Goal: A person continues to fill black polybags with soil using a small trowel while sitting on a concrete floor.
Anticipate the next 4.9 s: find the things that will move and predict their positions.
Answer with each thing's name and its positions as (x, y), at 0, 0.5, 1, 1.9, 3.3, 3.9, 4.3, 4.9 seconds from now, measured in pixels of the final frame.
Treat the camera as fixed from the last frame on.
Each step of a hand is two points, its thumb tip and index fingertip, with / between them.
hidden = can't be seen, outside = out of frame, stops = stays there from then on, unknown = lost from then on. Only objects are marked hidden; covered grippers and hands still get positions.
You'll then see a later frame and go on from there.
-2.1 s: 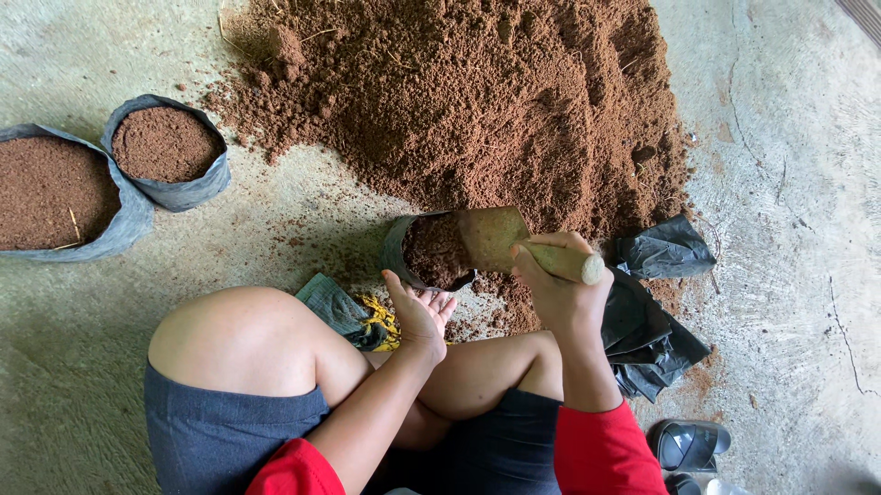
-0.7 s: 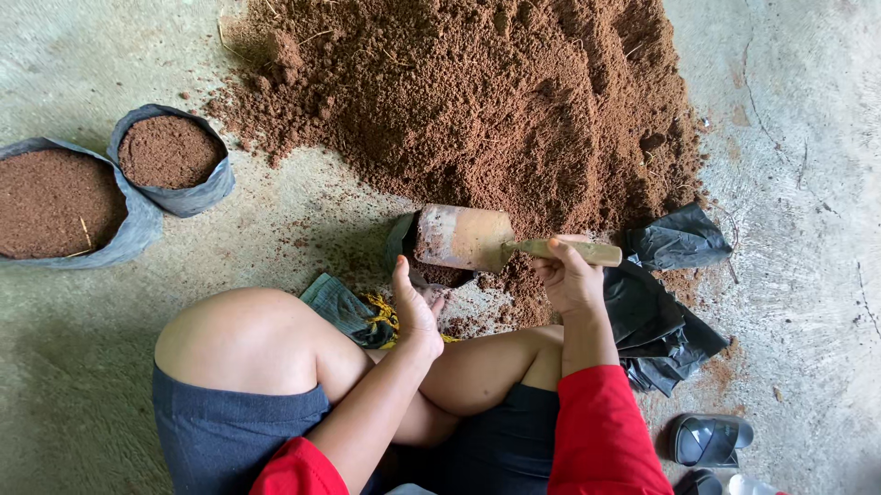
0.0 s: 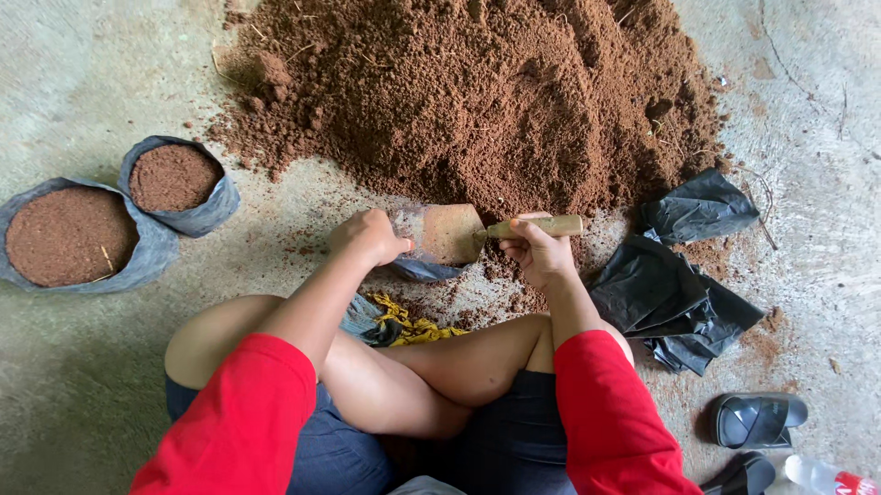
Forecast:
trowel with wooden handle: (475, 234) (473, 233) (479, 253) (481, 254) (532, 198) stops
black polybag with soil: (423, 258) (423, 258) (423, 258) (423, 258) (436, 238) (438, 237) (431, 231) (435, 225)
left hand: (407, 246)/(381, 243) (411, 250)/(385, 247) (420, 274)/(383, 252) (408, 273)/(382, 234) (397, 219)/(386, 226) (419, 223)/(401, 212) (386, 203)/(387, 212) (404, 198)/(401, 204)
right hand: (511, 220)/(521, 219) (503, 219)/(515, 219) (514, 239)/(522, 237) (506, 238)/(517, 235) (474, 242)/(477, 241) (477, 227)/(492, 227) (476, 217)/(474, 212) (472, 237)/(476, 221)

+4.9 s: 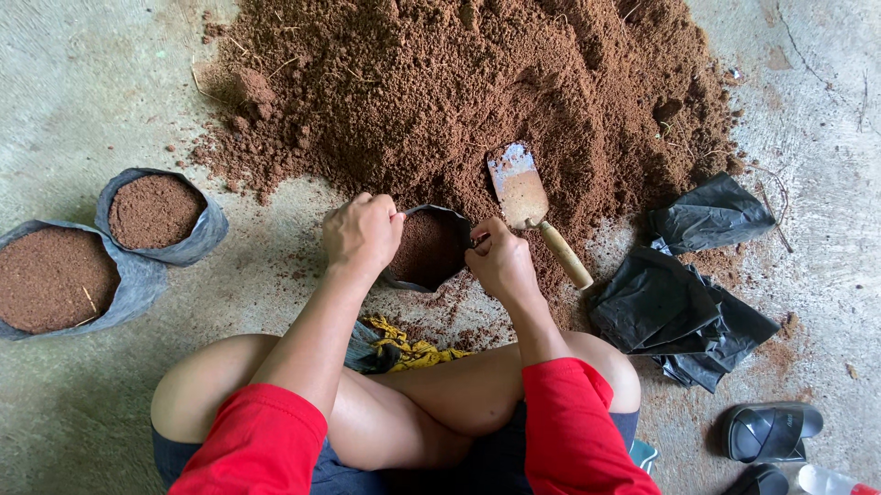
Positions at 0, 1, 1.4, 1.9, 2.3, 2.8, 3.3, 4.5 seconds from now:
trowel with wooden handle: (530, 216) (558, 232) (529, 313) (523, 279) (542, 240) (545, 220) (554, 223) (548, 227)
left hand: (395, 219)/(391, 226) (397, 204)/(400, 221) (399, 196)/(399, 218) (395, 193)/(393, 214) (388, 188)/(389, 212) (365, 203)/(360, 232) (369, 222)/(348, 253) (391, 237)/(361, 259)
right hand: (468, 257)/(472, 239) (585, 259)/(595, 241) (548, 319)/(549, 296) (547, 283)/(554, 267) (567, 246)/(575, 235) (587, 199)/(593, 200) (584, 204)/(589, 204) (631, 214)/(628, 226)

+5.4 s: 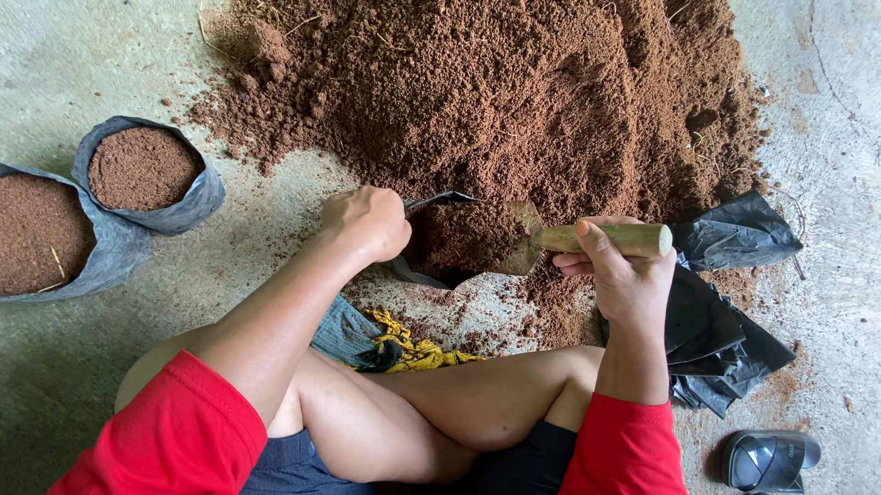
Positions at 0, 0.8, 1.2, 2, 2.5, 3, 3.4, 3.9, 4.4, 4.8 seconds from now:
trowel with wooden handle: (530, 239) (517, 238) (516, 238) (522, 238) (526, 238) (531, 241) (540, 241) (550, 238) (553, 245) (539, 249)
left hand: (399, 224)/(387, 246) (402, 225)/(386, 248) (400, 225)/(386, 246) (398, 226)/(386, 247) (399, 225)/(386, 244) (398, 226)/(386, 246) (399, 227)/(387, 245) (399, 227)/(388, 241) (414, 212)/(393, 209) (400, 211)/(404, 216)
right hand: (582, 223)/(582, 221) (564, 225)/(567, 219) (557, 226)/(561, 219) (562, 225)/(566, 220) (561, 232)/(569, 225) (563, 237)/(572, 230) (567, 237)/(580, 231) (575, 241)/(589, 233) (597, 242)/(603, 238) (590, 243)/(597, 234)

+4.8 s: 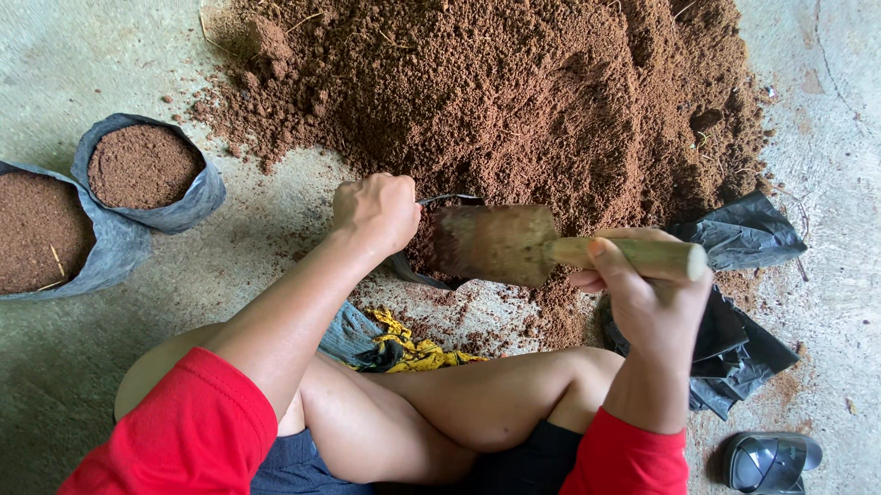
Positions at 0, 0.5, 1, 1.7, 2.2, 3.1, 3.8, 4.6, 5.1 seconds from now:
trowel with wooden handle: (542, 249) (528, 244) (523, 232) (527, 240) (588, 207) (625, 197) (601, 208) (625, 198) (574, 238)
black polybag with soil: (428, 243) (432, 244) (436, 244) stops
left hand: (402, 209)/(406, 214) (389, 212)/(401, 219) (375, 216)/(389, 229) (394, 205)/(408, 211) (402, 206)/(402, 215) (397, 200)/(402, 214) (396, 201)/(400, 215) (402, 200)/(403, 214) (409, 202)/(400, 210)
right hand: (595, 243)/(602, 234) (591, 234)/(588, 225) (592, 226)/(590, 216) (594, 230)/(591, 221) (674, 217)/(672, 214) (641, 199)/(655, 200) (642, 208)/(659, 226) (698, 224)/(697, 230) (662, 237)/(654, 234)

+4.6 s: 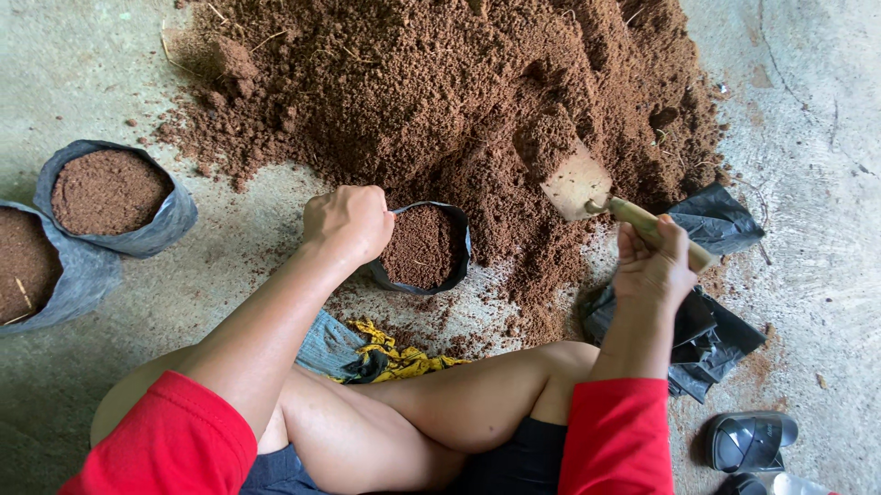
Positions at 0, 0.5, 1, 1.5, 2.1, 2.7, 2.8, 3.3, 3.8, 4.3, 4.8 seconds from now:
trowel with wooden handle: (592, 197) (545, 238) (508, 250) (507, 243) (514, 240) (529, 231) (525, 232) (562, 259) (498, 261) (494, 258) (479, 245)
black polybag with soil: (420, 247) (417, 250) (413, 251) (414, 250) (414, 251) (415, 251) (415, 250) (409, 260) (399, 265) (397, 271) (421, 279)
left hand: (376, 211)/(377, 224) (384, 212)/(375, 221) (371, 214)/(375, 222) (375, 206)/(385, 219) (372, 206)/(384, 225) (369, 207)/(385, 226) (369, 209)/(383, 226) (372, 234)/(353, 225) (383, 253)/(353, 232) (386, 236)/(359, 230) (382, 234)/(352, 234)
right hand: (661, 218)/(661, 223) (627, 233)/(619, 230) (568, 240)/(572, 230) (558, 236)/(564, 226) (561, 241)/(570, 229) (553, 270)/(568, 254) (540, 290)/(552, 273) (592, 304)/(618, 300) (566, 266)/(572, 263) (560, 263)/(565, 261) (549, 246)/(555, 247)

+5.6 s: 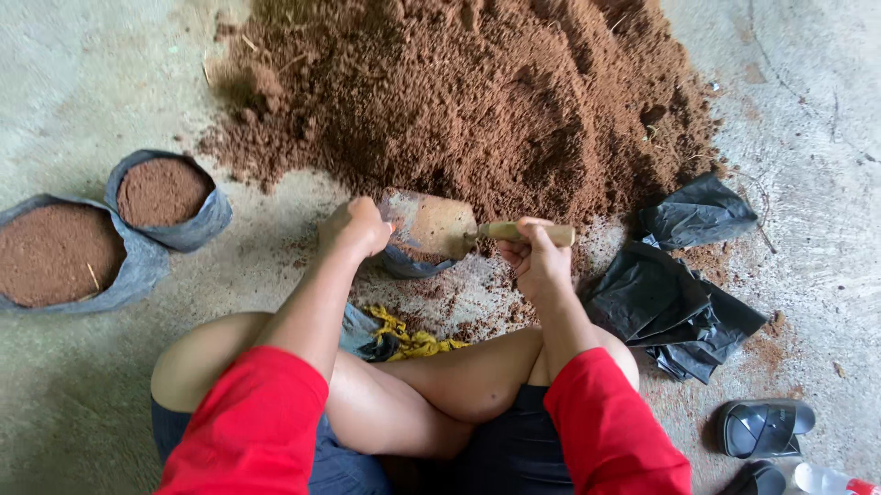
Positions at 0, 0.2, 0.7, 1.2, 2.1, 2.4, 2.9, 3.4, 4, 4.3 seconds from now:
trowel with wooden handle: (467, 231) (470, 231) (465, 250) (467, 248) (465, 239) (473, 230) (468, 230) (571, 222) (531, 224) (521, 219)
left hand: (385, 230)/(372, 229) (389, 230)/(375, 230) (380, 257)/(364, 257) (383, 260)/(367, 254) (391, 246)/(360, 237) (388, 227)/(378, 235) (388, 233)/(371, 224) (438, 221)/(413, 189) (438, 214)/(429, 222) (454, 210)/(437, 213)
right hand: (520, 220)/(525, 222) (530, 225)/(536, 228) (514, 240)/(523, 240) (516, 239)/(523, 237) (517, 230)/(524, 231) (528, 226)/(535, 228) (518, 219)/(525, 224) (658, 222)/(642, 232) (569, 177)/(566, 185) (546, 185)/(557, 177)

